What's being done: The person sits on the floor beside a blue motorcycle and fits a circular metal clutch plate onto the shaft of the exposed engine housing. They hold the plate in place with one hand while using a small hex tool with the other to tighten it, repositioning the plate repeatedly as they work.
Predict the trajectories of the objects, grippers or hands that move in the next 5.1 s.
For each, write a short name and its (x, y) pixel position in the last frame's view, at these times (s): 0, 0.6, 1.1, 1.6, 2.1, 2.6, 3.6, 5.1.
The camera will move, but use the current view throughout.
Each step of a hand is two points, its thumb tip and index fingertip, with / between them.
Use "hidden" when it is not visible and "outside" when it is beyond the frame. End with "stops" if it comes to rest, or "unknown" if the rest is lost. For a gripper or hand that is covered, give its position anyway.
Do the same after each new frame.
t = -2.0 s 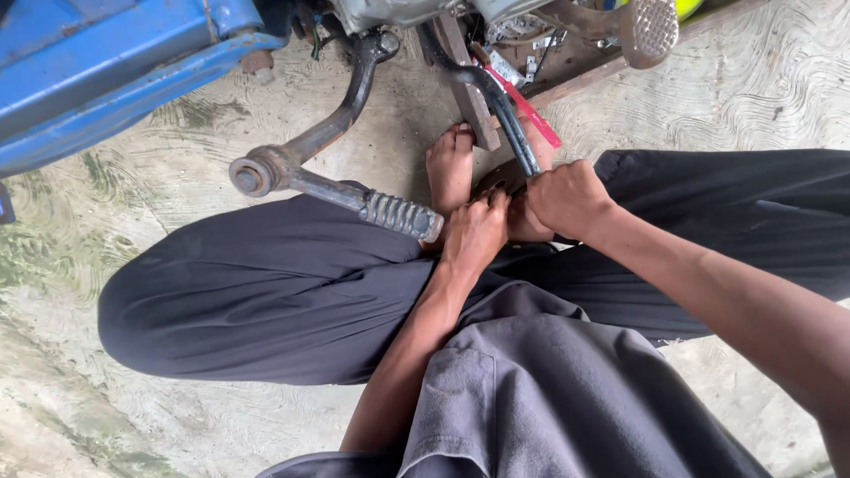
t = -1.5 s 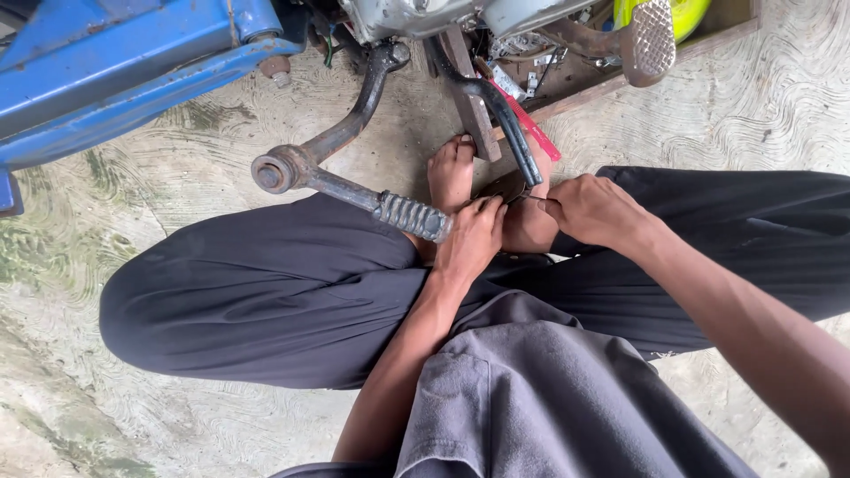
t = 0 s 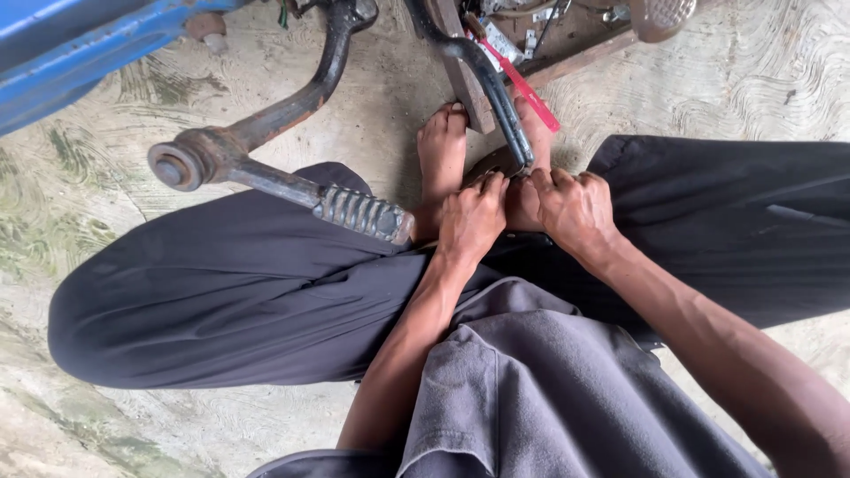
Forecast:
round metal clutch plate: (491, 167) (498, 170) (504, 187) (514, 154) (500, 197) (500, 192) (491, 178) (512, 149)
small hex key: (522, 178) (524, 182) (524, 205) (544, 193) (569, 179) (530, 193) (517, 191) (514, 174)
left hand: (507, 185)/(501, 178) (506, 189)/(502, 181) (477, 168)/(476, 155) (546, 178)/(502, 163) (517, 222)/(484, 177) (507, 227)/(488, 173) (506, 195)/(513, 181) (499, 158)/(479, 128)
right hand: (549, 187)/(536, 175) (542, 189)/(535, 180) (538, 217)/(547, 213) (576, 172)/(573, 194) (570, 177)/(565, 193) (518, 201)/(522, 204) (531, 191)/(543, 198) (522, 170)/(535, 178)

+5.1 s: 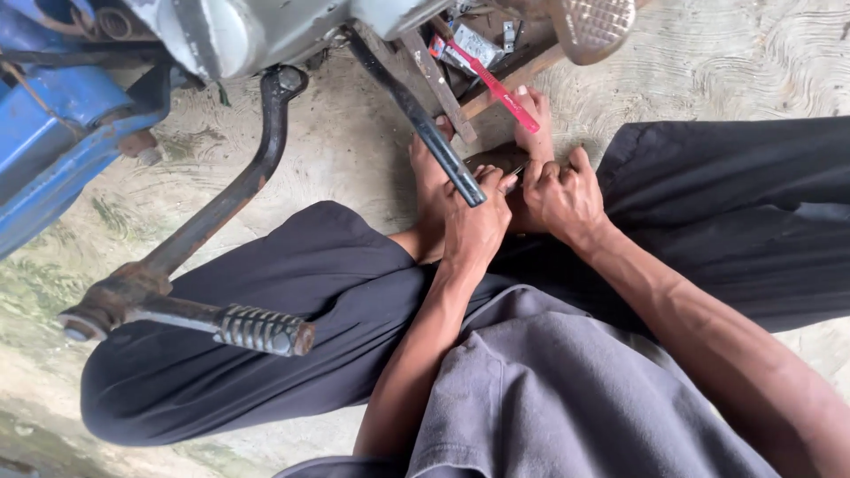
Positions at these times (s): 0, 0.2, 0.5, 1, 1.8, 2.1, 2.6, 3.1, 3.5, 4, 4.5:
round metal clutch plate: (498, 165) (507, 187) (499, 166) (495, 202) (502, 213) (499, 200) (504, 186) (506, 189) (503, 187) (504, 186) (504, 222)
small hex key: (518, 173) (519, 172) (521, 170) (525, 205) (528, 200) (534, 197) (541, 184) (538, 190) (537, 195) (527, 203) (578, 185)
left hand: (485, 176)/(461, 148) (461, 162)/(445, 126) (504, 171)/(496, 179) (502, 218)/(490, 205) (494, 242)/(494, 210) (475, 227)/(485, 202) (468, 215)/(487, 201) (471, 221)/(492, 205) (464, 211)/(488, 195) (477, 217)/(495, 208) (475, 197)/(485, 194)
right hand: (526, 168)/(542, 173) (532, 168)/(548, 174) (530, 181)/(543, 200) (511, 228)/(540, 241) (513, 208)/(534, 237) (522, 209)/(517, 224) (528, 187)/(531, 219) (521, 202)/(527, 216) (512, 209)/(519, 220) (499, 213)/(499, 221) (542, 190)/(542, 181)

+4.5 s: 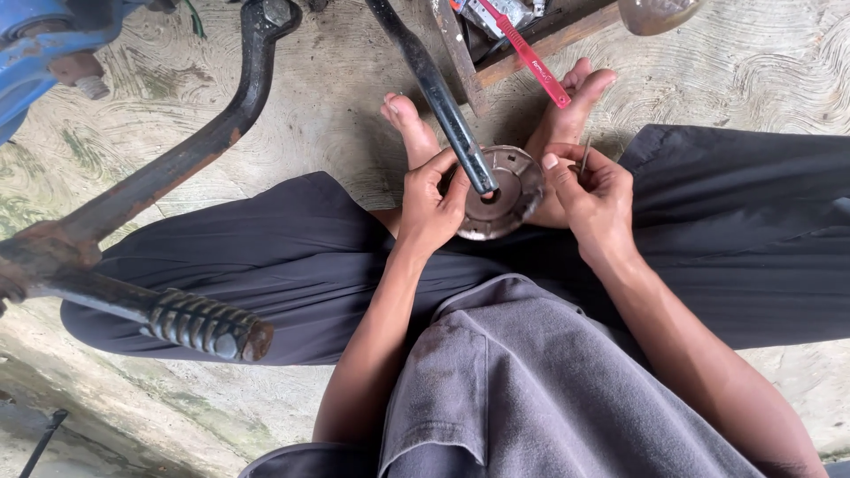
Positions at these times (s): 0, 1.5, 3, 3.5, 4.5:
round metal clutch plate: (497, 193) (496, 159) (507, 154) (502, 160) (507, 147)
small hex key: (584, 158) (518, 182) hidden hidden (556, 171)
left hand: (468, 161)/(480, 159) (481, 193)/(498, 164) (494, 184)/(496, 170) (499, 176)/(496, 160) (505, 174)/(510, 146)
right hand: (543, 160)/(545, 150) (524, 192)/(530, 196) (546, 178)/(542, 182) (548, 173)/(546, 180) (567, 182)/(575, 183)

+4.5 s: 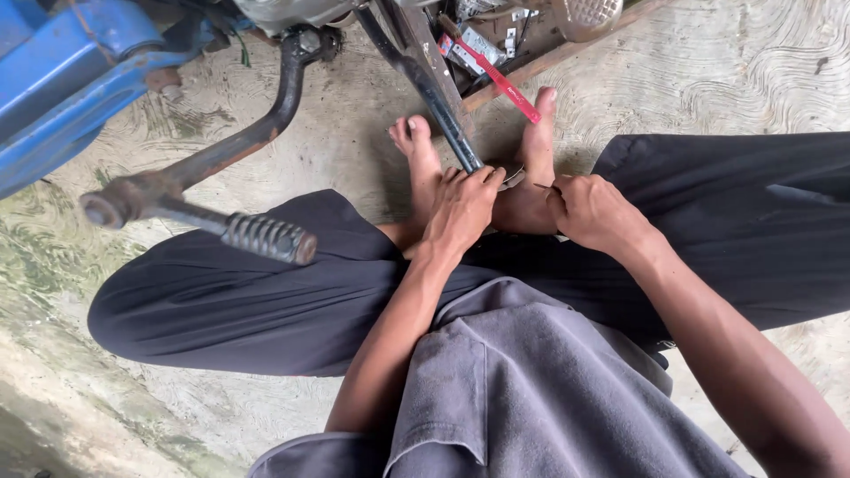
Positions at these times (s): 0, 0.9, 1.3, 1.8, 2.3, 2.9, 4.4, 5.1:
round metal clutch plate: (501, 171) (506, 166) (505, 167) (507, 169) (512, 166) (518, 172) (510, 166) (509, 171)
small hex key: (545, 187) (534, 173) (529, 172) (530, 175) hidden hidden hidden (523, 173)
left hand: (500, 195)/(503, 171) (479, 184)/(497, 169) (480, 192)/(491, 165) (496, 187)/(498, 169) (505, 188)/(514, 171) (470, 138)/(444, 129) (517, 172)/(511, 181) (500, 184)/(500, 170)
right hand: (555, 195)/(562, 198) (542, 183)/(544, 185) (540, 179)/(549, 186) (543, 184)/(553, 192) (540, 179)/(548, 192) (540, 182)/(549, 179) (544, 175)/(545, 177) (544, 188)/(560, 180)

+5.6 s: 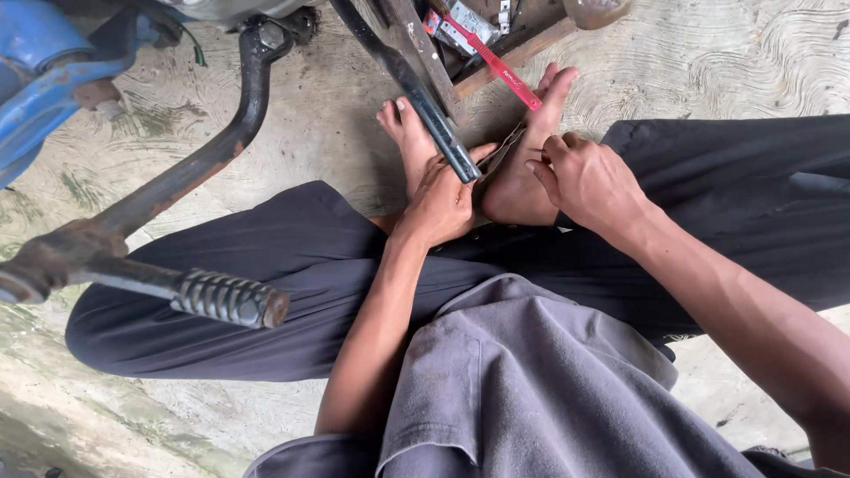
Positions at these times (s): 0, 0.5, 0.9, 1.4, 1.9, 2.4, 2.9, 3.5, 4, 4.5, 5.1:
round metal clutch plate: (497, 157) (499, 145) (500, 148) (487, 160) (505, 148) (501, 143) (508, 128) (498, 160) (505, 159) stops
small hex key: (534, 150) (528, 156) hidden hidden hidden hidden hidden (530, 171) (533, 172) (544, 164) (546, 174)
left hand: (473, 184)/(494, 148) (468, 178)/(492, 154) (471, 183)/(493, 165) (482, 180)/(488, 165) (499, 175)/(491, 174) (498, 162)/(495, 162) (480, 144)/(472, 132) (492, 189)/(489, 181) (495, 195)/(502, 180) (480, 191)/(497, 182) (486, 200)/(505, 172)
right hand: (533, 168)/(554, 162) (555, 172)/(558, 169) (546, 167)/(552, 168) (541, 160)/(541, 161) (546, 149)/(546, 154) (541, 146)/(543, 141) (535, 157)/(562, 103) (519, 185)/(524, 191) (513, 189)/(513, 192) (530, 175)/(528, 181) (513, 187)/(516, 189)

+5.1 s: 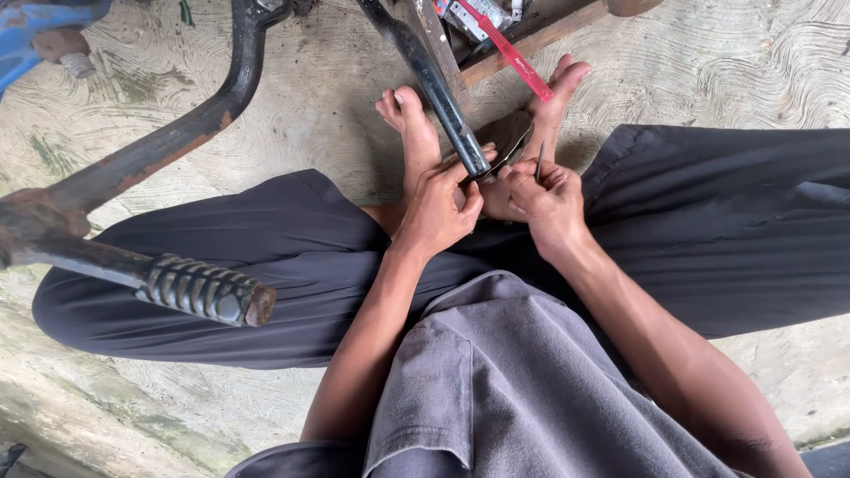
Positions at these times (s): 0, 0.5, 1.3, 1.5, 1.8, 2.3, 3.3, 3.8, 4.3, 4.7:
round metal clutch plate: (501, 141) (495, 151) (501, 152) (501, 151) (500, 149) (495, 145) (494, 140) (484, 141) (489, 144) (482, 149)
small hex key: (539, 159) (503, 188) (514, 181) (515, 175) (513, 171) hidden hidden hidden hidden hidden
left hand: (475, 185)/(496, 156) (484, 183)/(495, 165) (484, 186)/(508, 164) (489, 186)/(509, 166) (493, 189)/(507, 164) (492, 178)/(502, 156) (488, 180)/(498, 147) (496, 164)/(502, 145) (498, 159)/(502, 145) (493, 164)/(500, 148)
right hand: (505, 172)/(507, 174) (476, 201)/(477, 203) (536, 189)/(525, 188) (532, 185)/(528, 184) (532, 178)/(542, 188) (512, 176)/(520, 187) (523, 154)/(530, 157) (533, 154)/(534, 154) stops

